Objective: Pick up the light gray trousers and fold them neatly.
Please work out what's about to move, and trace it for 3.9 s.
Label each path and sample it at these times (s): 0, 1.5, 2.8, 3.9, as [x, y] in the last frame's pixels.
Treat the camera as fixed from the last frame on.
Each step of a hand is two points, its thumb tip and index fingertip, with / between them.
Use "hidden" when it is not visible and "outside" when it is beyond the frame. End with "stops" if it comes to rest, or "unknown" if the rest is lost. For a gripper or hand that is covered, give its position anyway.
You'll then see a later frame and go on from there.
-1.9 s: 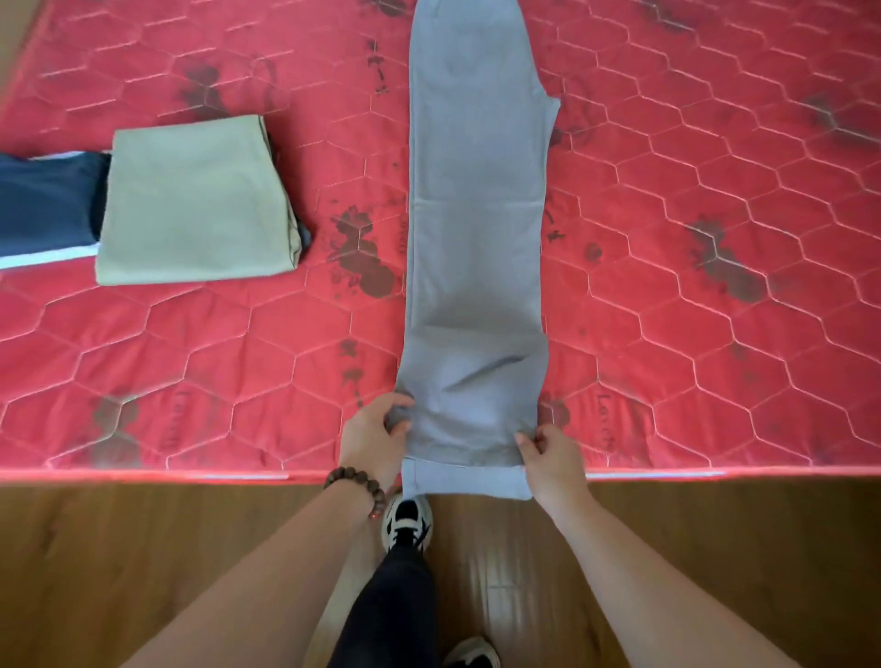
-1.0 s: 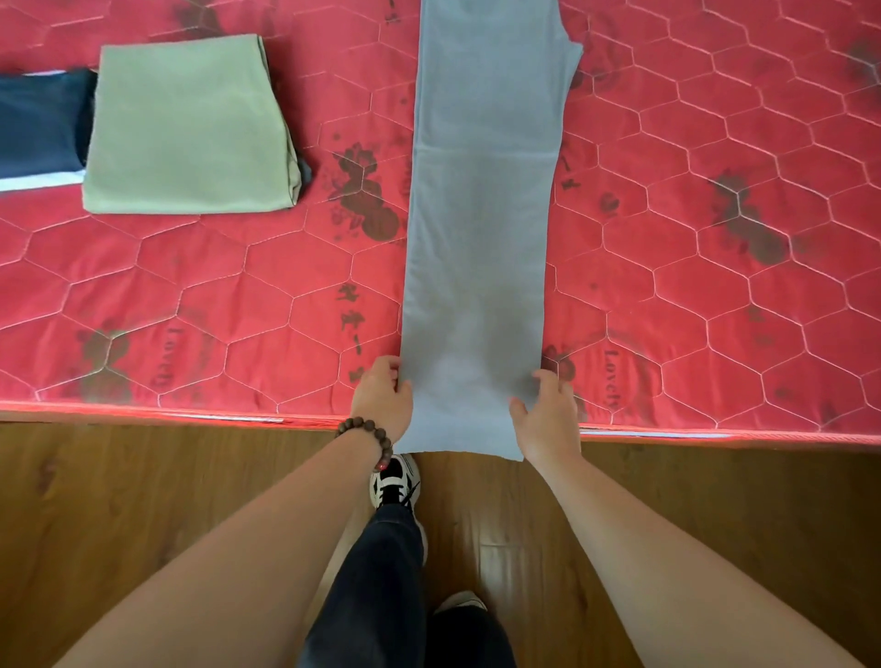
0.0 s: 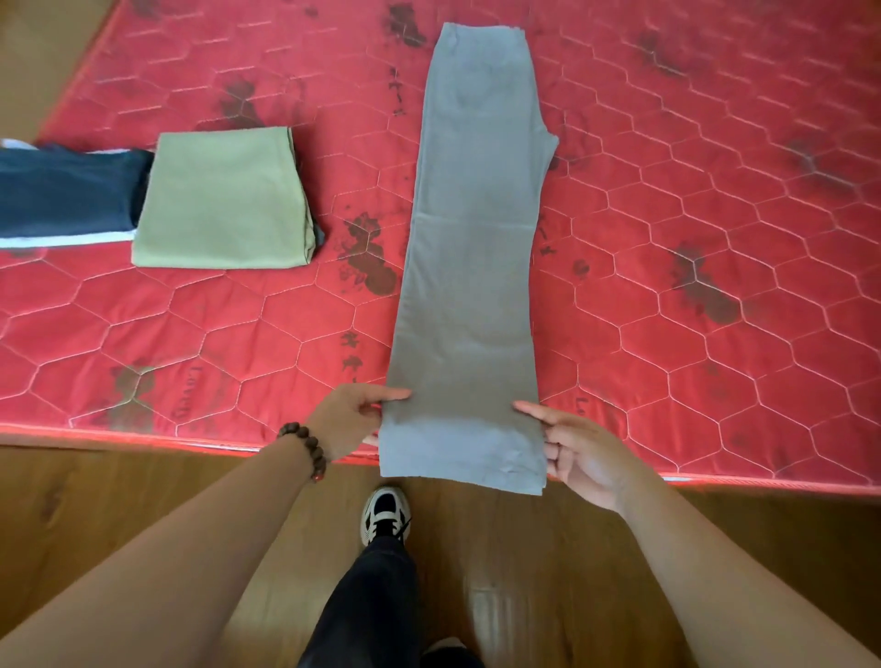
light gray trousers: [472, 262] [479, 223] [474, 259] [472, 245]
left hand: [380, 420]/[410, 395] [431, 46]/[433, 73] [438, 156]/[425, 169] [409, 297]/[401, 305]
right hand: [543, 445]/[511, 412] [546, 60]/[540, 82] [509, 166]/[520, 176] [503, 319]/[516, 332]

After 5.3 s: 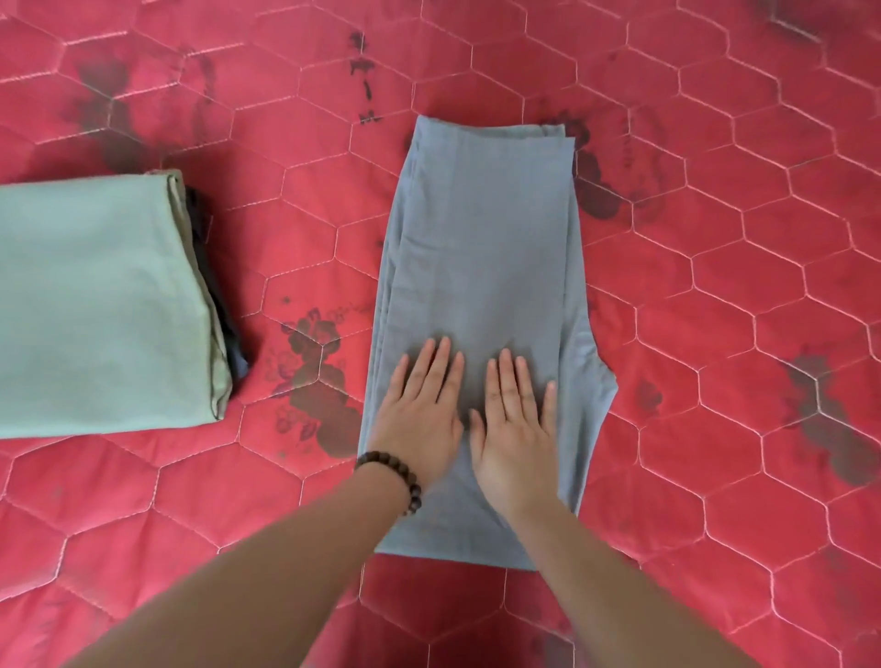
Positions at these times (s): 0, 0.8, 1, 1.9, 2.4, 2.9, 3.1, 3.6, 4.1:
light gray trousers: [482, 337] [482, 337] [482, 337] [482, 308] [480, 325] [480, 325] [480, 325] [480, 325] [487, 465]
left hand: [454, 404]/[451, 351] [485, 191]/[479, 147] [485, 191]/[468, 139] [444, 124]/[441, 116] [480, 208]/[471, 162] [456, 393]/[451, 338] [441, 477]/[438, 416] [372, 509]/[407, 462] outside
right hand: [479, 411]/[499, 367] [498, 188]/[511, 150] [503, 180]/[532, 144] [535, 139]/[539, 137] [496, 213]/[520, 179] [467, 398]/[478, 352] [478, 476]/[487, 426] [543, 535]/[523, 486] outside

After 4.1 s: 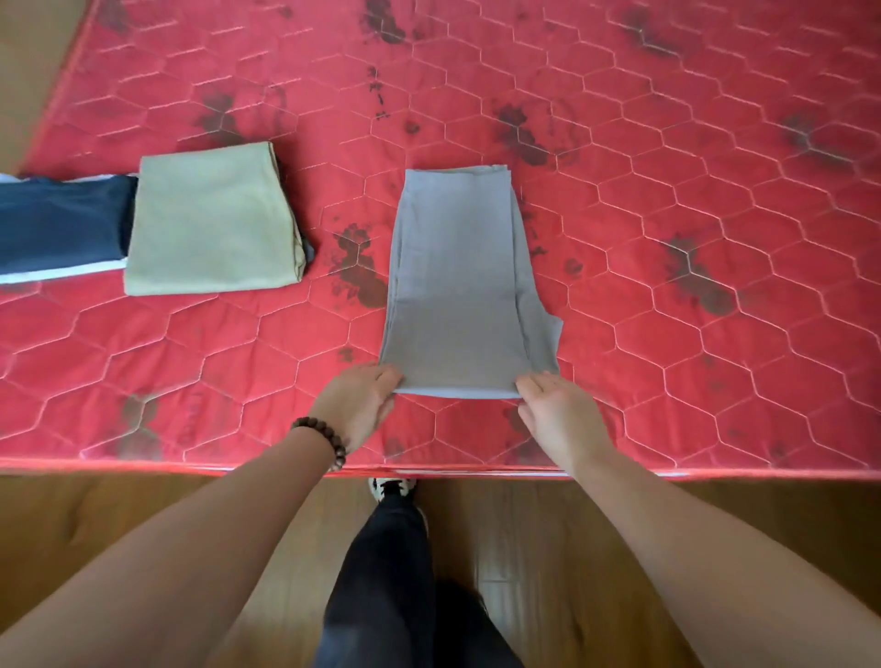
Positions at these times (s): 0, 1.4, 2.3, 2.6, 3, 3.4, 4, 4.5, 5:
light gray trousers: [464, 287] [467, 239] [466, 215] [466, 215] [466, 215] [460, 227] [251, 175] [203, 205] [244, 198]
folded clothes pile with pale green top: [213, 220] [213, 220] [213, 220] [213, 220] [213, 220] [213, 220] [213, 220] [213, 220] [283, 133]
left hand: [385, 392]/[395, 379] [412, 173]/[413, 169] [435, 199]/[420, 174] [448, 251]/[440, 222] [443, 239]/[425, 211] [430, 232]/[422, 207] [206, 181]/[210, 169] [170, 222]/[164, 193] [228, 218]/[199, 174]
right hand: [541, 420]/[533, 408] [507, 169]/[513, 176] [518, 217]/[535, 203] [456, 263]/[459, 239] [488, 252]/[504, 225] [485, 238]/[514, 200] [291, 183]/[296, 144] [244, 212]/[254, 173] [279, 206]/[293, 156]

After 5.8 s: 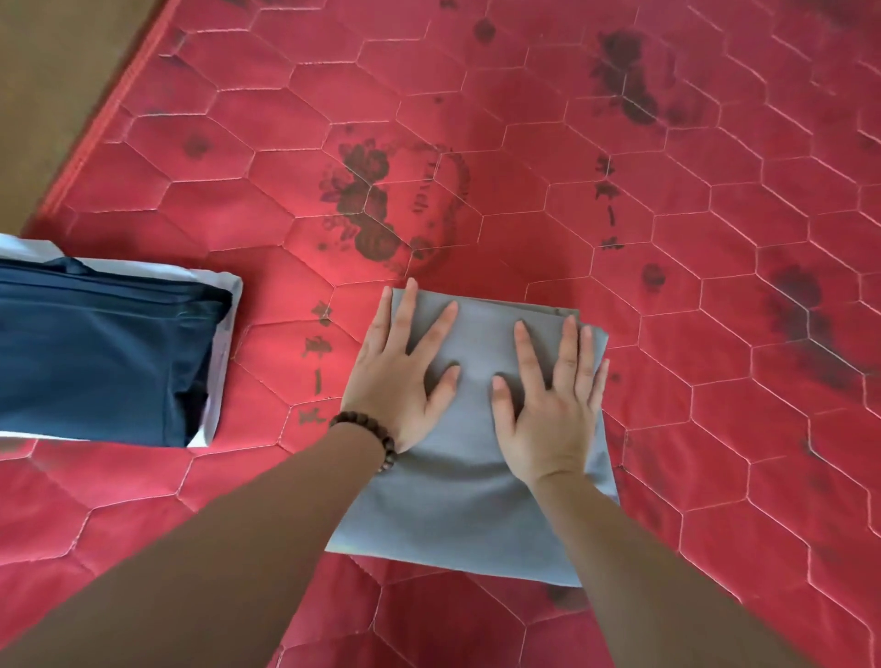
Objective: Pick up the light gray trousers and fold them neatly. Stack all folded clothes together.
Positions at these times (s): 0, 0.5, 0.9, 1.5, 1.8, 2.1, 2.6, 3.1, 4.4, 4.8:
folded navy and white clothes: [107, 351] [107, 351] [107, 351] [107, 351] [107, 351] [115, 349] [139, 387] [269, 383] [484, 443] [484, 443]
left hand: [454, 365]/[449, 305] [441, 398]/[434, 334] [447, 456]/[450, 389] [67, 406]/[52, 340] outside [25, 363]/outside [53, 408]/[23, 336] [146, 396]/[129, 295] [459, 441]/[466, 375] [432, 419]/[429, 352]
right hand: [500, 375]/[522, 326] [518, 408]/[537, 357] [487, 457]/[510, 402] [231, 425]/[242, 353] [143, 356]/[193, 297] [152, 355]/[192, 303] [179, 382]/[209, 325] [350, 391]/[365, 317] [507, 436]/[518, 381] [549, 434]/[592, 369]

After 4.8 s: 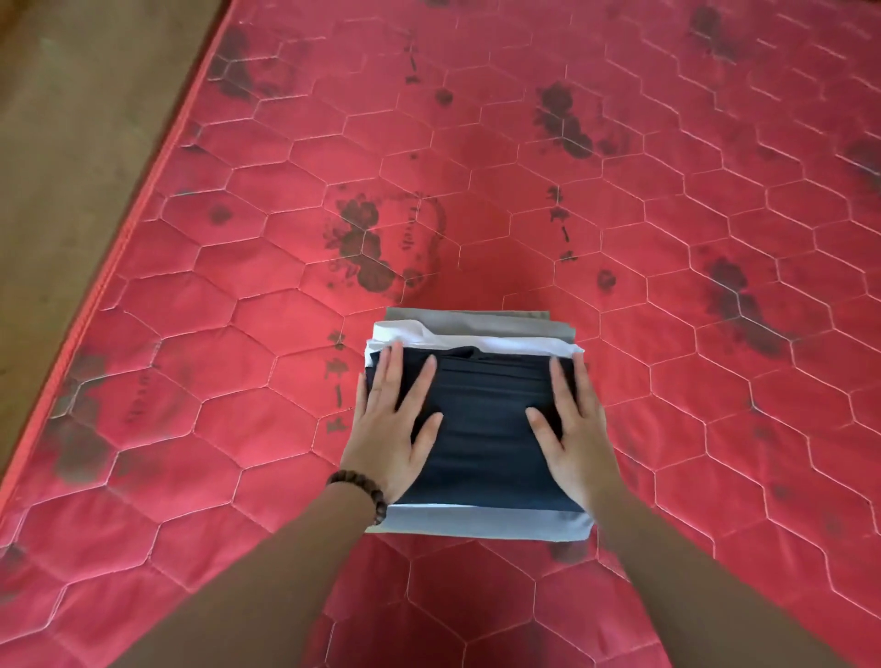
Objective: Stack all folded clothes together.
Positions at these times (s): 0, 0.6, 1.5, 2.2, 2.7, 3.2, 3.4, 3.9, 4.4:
light gray trousers: [475, 523] [479, 526] outside hidden hidden hidden outside outside outside
folded navy and white clothes: [479, 424] [478, 429] [698, 617] hidden hidden hidden outside outside outside
left hand: [436, 410]/[429, 358] [436, 429]/[389, 355] [612, 582]/[559, 435] unknown
right hand: [529, 411]/[556, 356] [526, 425]/[565, 367] [825, 638]/outside unknown

